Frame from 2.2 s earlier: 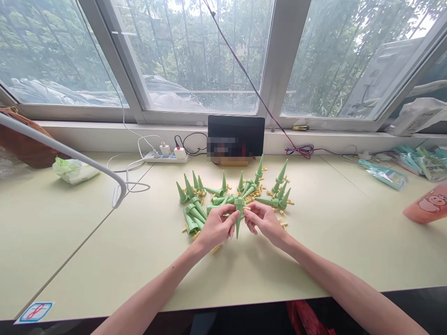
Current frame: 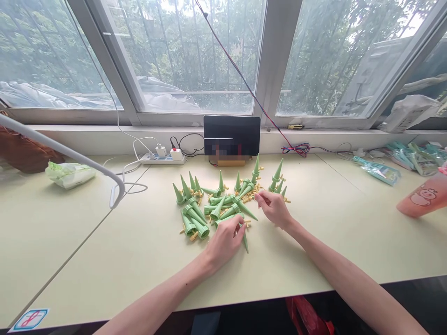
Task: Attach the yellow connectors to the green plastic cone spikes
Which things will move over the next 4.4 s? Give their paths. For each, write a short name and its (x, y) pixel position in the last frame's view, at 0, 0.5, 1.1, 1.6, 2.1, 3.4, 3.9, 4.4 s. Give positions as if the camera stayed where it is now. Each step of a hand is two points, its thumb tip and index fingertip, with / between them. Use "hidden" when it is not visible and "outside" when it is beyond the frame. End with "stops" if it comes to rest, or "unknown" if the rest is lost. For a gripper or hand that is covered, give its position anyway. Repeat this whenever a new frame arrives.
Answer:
yellow valve connector: hidden hidden hidden hidden (250, 195) (238, 210) (239, 213) (249, 197)
left hand: (245, 225)/(244, 232) (255, 245)/(247, 253) (253, 241)/(242, 253) (252, 240)/(241, 252) (245, 225)/(230, 242) (235, 212)/(237, 215) (236, 212)/(237, 221) (233, 228)/(247, 226)
right hand: (256, 193)/(259, 205) (255, 198)/(250, 197) (255, 198)/(251, 203) (253, 201)/(253, 205) (253, 198)/(250, 200) (244, 211)/(241, 214) (243, 213)/(240, 215) (253, 200)/(250, 201)

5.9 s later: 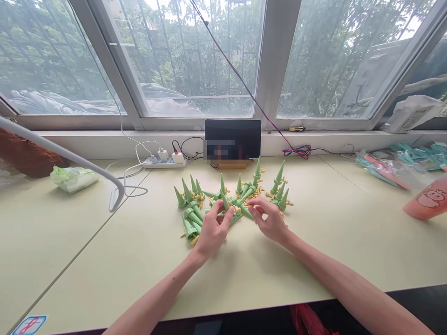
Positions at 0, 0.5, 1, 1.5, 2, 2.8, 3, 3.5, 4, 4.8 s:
yellow valve connector: (245, 205) (241, 212) (240, 212) (241, 213) (241, 212) (242, 215) stops
left hand: (235, 208)/(233, 212) (237, 209)/(235, 210) (237, 208)/(235, 208) (238, 211)/(237, 209) (237, 209)/(235, 209) (241, 212)/(238, 211) (242, 214)/(239, 212) stops
right hand: (251, 208)/(248, 208) (248, 211)/(245, 212) (248, 213)/(245, 213) (247, 214)/(243, 217) (250, 211)/(246, 212) (245, 217)/(242, 217) stops

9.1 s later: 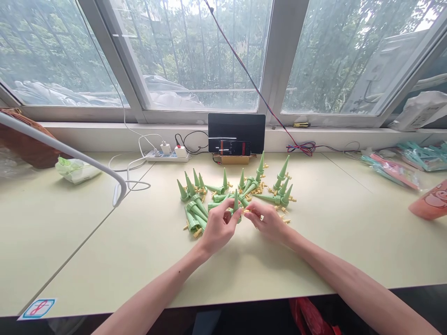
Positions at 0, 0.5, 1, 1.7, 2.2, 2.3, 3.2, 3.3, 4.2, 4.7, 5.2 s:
green plastic cone spike: (236, 204) (236, 204) (237, 205) (237, 205) (237, 204) (237, 204) (239, 206) (239, 206) (239, 207) (238, 208) (223, 193)
yellow valve connector: (246, 211) (246, 213) (246, 211) (246, 212) (246, 212) (246, 212) (246, 212) (246, 212) (245, 212) (245, 211) (230, 198)
left hand: (242, 210)/(241, 211) (242, 212)/(241, 211) (242, 212)/(241, 212) (243, 212)/(242, 212) (242, 211)/(242, 211) (242, 212)/(242, 212) (243, 212)/(242, 210) (242, 212)/(243, 210) (242, 212)/(243, 209) (243, 211)/(243, 210) (228, 195)/(228, 198)

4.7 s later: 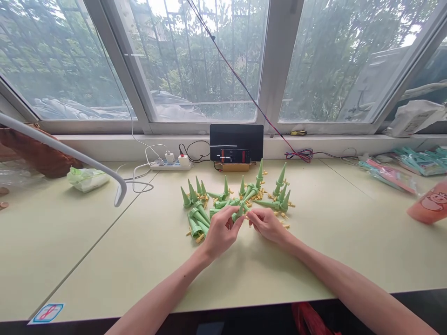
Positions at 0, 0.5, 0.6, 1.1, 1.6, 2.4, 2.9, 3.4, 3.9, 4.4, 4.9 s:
green plastic cone spike: (240, 213) (225, 199) (217, 189) stops
green plastic cone spike: (270, 205) (270, 205) (270, 205) (270, 205) (270, 205) (270, 205) (270, 205) (270, 205) (270, 205) (260, 201) (252, 209)
yellow valve connector: (247, 217) (231, 204) (229, 200) (222, 191) stops
left hand: (244, 217)/(244, 216) (230, 201)/(229, 204) (222, 189)/(221, 191) (217, 184)/(219, 184) (218, 187)/(219, 185) (239, 193)/(236, 202) (250, 217)/(245, 230) (266, 247)/(259, 256) (267, 243)/(260, 255) (262, 232)/(260, 242) (260, 223)/(257, 210)
right hand: (248, 211)/(253, 227) (246, 215)/(254, 230) (246, 215)/(253, 230) (245, 216)/(253, 231) (245, 217)/(253, 231) (250, 211)/(257, 225) (254, 207)/(258, 216) (268, 204)/(260, 201) (266, 205)/(260, 203) (266, 203)/(258, 203) (258, 204)/(257, 206)

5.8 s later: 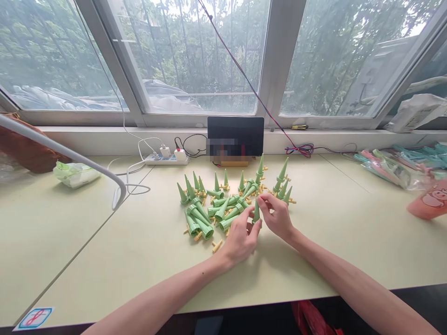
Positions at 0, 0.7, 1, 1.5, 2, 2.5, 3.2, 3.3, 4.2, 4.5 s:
green plastic cone spike: (256, 213) (256, 222) (275, 258) (281, 271) (261, 241) (244, 202) (244, 207) (244, 207) (243, 200) (245, 202)
yellow valve connector: (217, 246) (217, 246) (217, 246) (220, 245) (249, 204) (249, 211) (252, 212) (252, 212) (254, 207) (255, 205)
left hand: (262, 221)/(261, 211) (266, 228)/(260, 226) (281, 266)/(273, 261) (291, 281)/(280, 273) (274, 249)/(272, 243) (244, 210)/(246, 211) (249, 211)/(251, 212) (249, 210)/(251, 211) (252, 206)/(249, 200) (255, 206)/(250, 201)
right hand: (259, 199)/(258, 205) (266, 180)/(265, 186) (238, 221)/(237, 226) (226, 241)/(227, 246) (252, 207)/(252, 209) (252, 216)/(250, 220) (252, 214)/(253, 211) (252, 214)/(252, 209) (257, 205)/(259, 205) (259, 204)/(260, 204)

